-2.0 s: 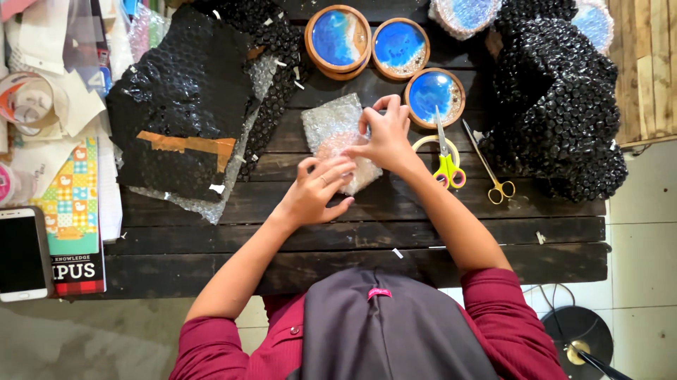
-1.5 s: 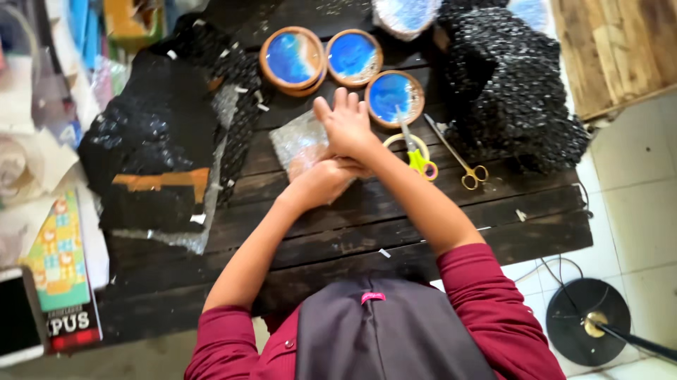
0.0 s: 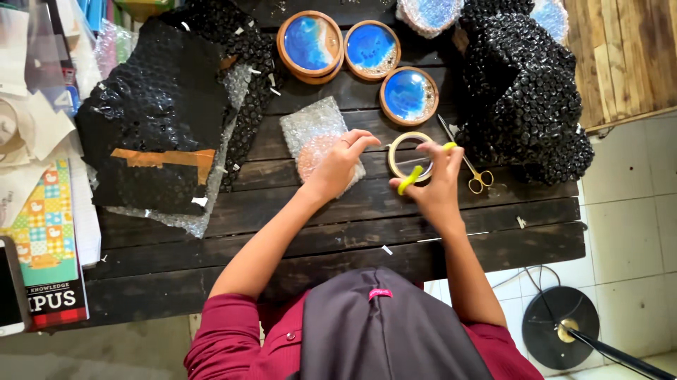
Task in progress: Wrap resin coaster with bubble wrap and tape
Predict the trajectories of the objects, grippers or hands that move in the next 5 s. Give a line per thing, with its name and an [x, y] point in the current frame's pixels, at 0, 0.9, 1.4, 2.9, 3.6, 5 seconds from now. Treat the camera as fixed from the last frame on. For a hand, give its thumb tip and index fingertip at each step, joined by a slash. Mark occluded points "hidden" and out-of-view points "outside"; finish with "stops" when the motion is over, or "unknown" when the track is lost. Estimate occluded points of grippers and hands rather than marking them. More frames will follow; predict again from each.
yellow-handled scissors: [426, 169] [402, 175] [414, 161] [381, 171] [379, 174] [423, 140]
roll of clear tape: [411, 156] [391, 154] [384, 165] [385, 160] [383, 161] [416, 155]
left hand: [353, 152]/[377, 143] [367, 148]/[366, 148] [360, 143]/[361, 143] [356, 142]/[357, 144] [353, 139]/[355, 141] [353, 137]/[350, 136]
right hand: [390, 184]/[421, 151] [378, 172]/[393, 174] [388, 176]/[391, 151] [384, 170]/[371, 193] [377, 175]/[369, 199] [424, 168]/[442, 159]

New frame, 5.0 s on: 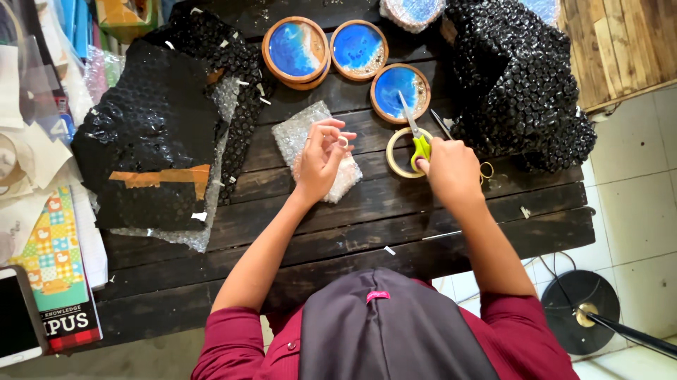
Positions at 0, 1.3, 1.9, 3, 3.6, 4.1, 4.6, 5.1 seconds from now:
left hand: [342, 141]/[340, 140] [306, 124]/[318, 113] [327, 200]/[324, 187] [327, 195]/[323, 182] [333, 190]/[316, 169] [330, 187]/[310, 168] [325, 182]/[319, 172] [322, 180]/[304, 163]
right hand: [420, 164]/[437, 154] [341, 184]/[338, 188] [346, 191]/[345, 190] [328, 174]/[325, 169] [330, 159]/[327, 162] [330, 160]/[328, 159] [324, 157]/[326, 153] [316, 160]/[323, 153]

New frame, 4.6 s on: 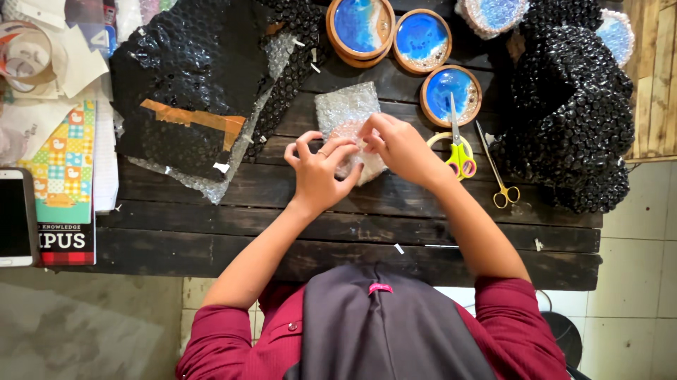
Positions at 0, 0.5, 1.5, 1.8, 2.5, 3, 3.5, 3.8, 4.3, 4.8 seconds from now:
left hand: [358, 165]/[355, 154] [354, 162]/[342, 141] [354, 167]/[340, 142] [352, 165]/[340, 140] [357, 163]/[341, 140] [357, 162]/[343, 148] [355, 161]/[348, 153] [353, 162]/[351, 153] [352, 162]/[343, 166] [352, 159]/[342, 163]
right hand: [365, 140]/[367, 136] [357, 141]/[365, 135] [357, 147]/[363, 142] [355, 148]/[364, 143] [360, 148]/[357, 139] [360, 145]/[359, 148] [358, 141]/[360, 143] [355, 139]/[358, 140] [349, 139]/[354, 138] [357, 125]/[360, 128]

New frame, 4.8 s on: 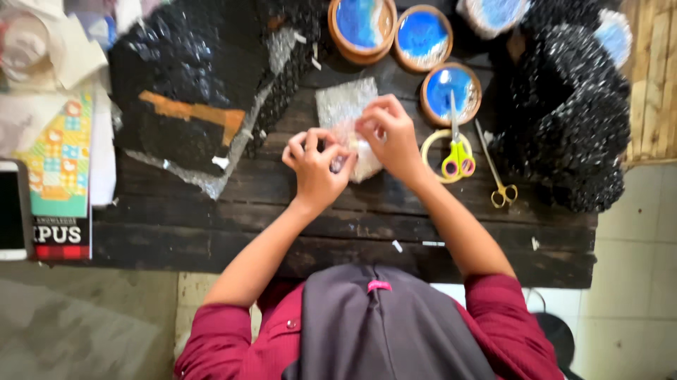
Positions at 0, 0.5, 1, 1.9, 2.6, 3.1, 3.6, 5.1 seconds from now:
coaster in clear bubble wrap: [349, 131] [348, 134] [352, 134] [353, 137] [352, 137] [353, 138] [363, 153] [373, 144]
left hand: [352, 157]/[342, 161] [352, 161]/[345, 161] [363, 168]/[357, 161] [326, 348]/[422, 341] [367, 262]/[363, 222] [335, 153]/[319, 125] [343, 163]/[325, 135] [385, 132]/[371, 135]
right hand: [357, 123]/[360, 126] [350, 141]/[351, 135] [357, 147]/[360, 130] [364, 143]/[363, 138] [362, 144]/[364, 133] [371, 142]/[390, 138] [395, 165]/[403, 148] [388, 135]/[394, 135]

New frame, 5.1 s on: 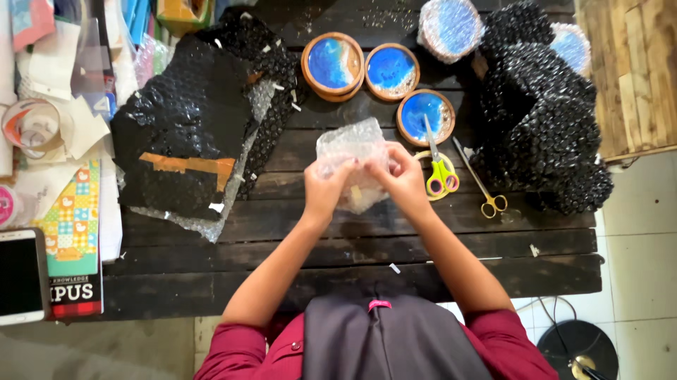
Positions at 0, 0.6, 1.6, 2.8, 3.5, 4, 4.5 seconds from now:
left hand: [363, 159]/[352, 163] [360, 142]/[343, 141] [356, 151]/[340, 132] [354, 149]/[346, 145] [360, 153]/[355, 151] [352, 159]/[359, 155] [361, 178]/[355, 157]
right hand: [368, 161]/[374, 160] [364, 140]/[378, 139] [362, 149]/[370, 149] [366, 152]/[374, 144] [365, 151]/[378, 147] [366, 150]/[370, 144] [361, 143]/[363, 137]

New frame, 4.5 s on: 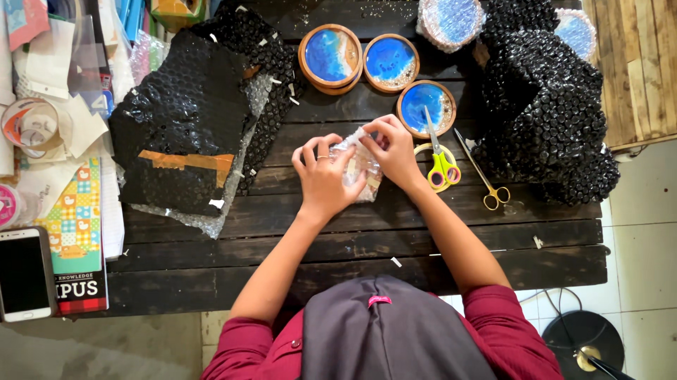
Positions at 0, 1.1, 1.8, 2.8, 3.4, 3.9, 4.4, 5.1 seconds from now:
yellow-handled scissors: [439, 158] [439, 158] [439, 154] [417, 172] [423, 176] [417, 167] [531, 356] [405, 200]
roll of clear tape: [432, 168] [432, 168] [432, 168] [419, 160] [406, 160] [404, 151] [404, 155] [404, 156]
left hand: [360, 173]/[354, 152] [365, 134]/[374, 116] [385, 137]/[399, 135] [389, 141]/[399, 133] [391, 142]/[389, 142] [386, 138]/[386, 143] [381, 135]/[383, 141] [380, 134]/[382, 141]
right hand: [360, 138]/[362, 131] [365, 174]/[364, 168] [435, 178]/[451, 161] [399, 175]/[418, 157] [391, 180]/[416, 162] [389, 165]/[417, 151] [503, 352]/[489, 359] [414, 209]/[371, 206]

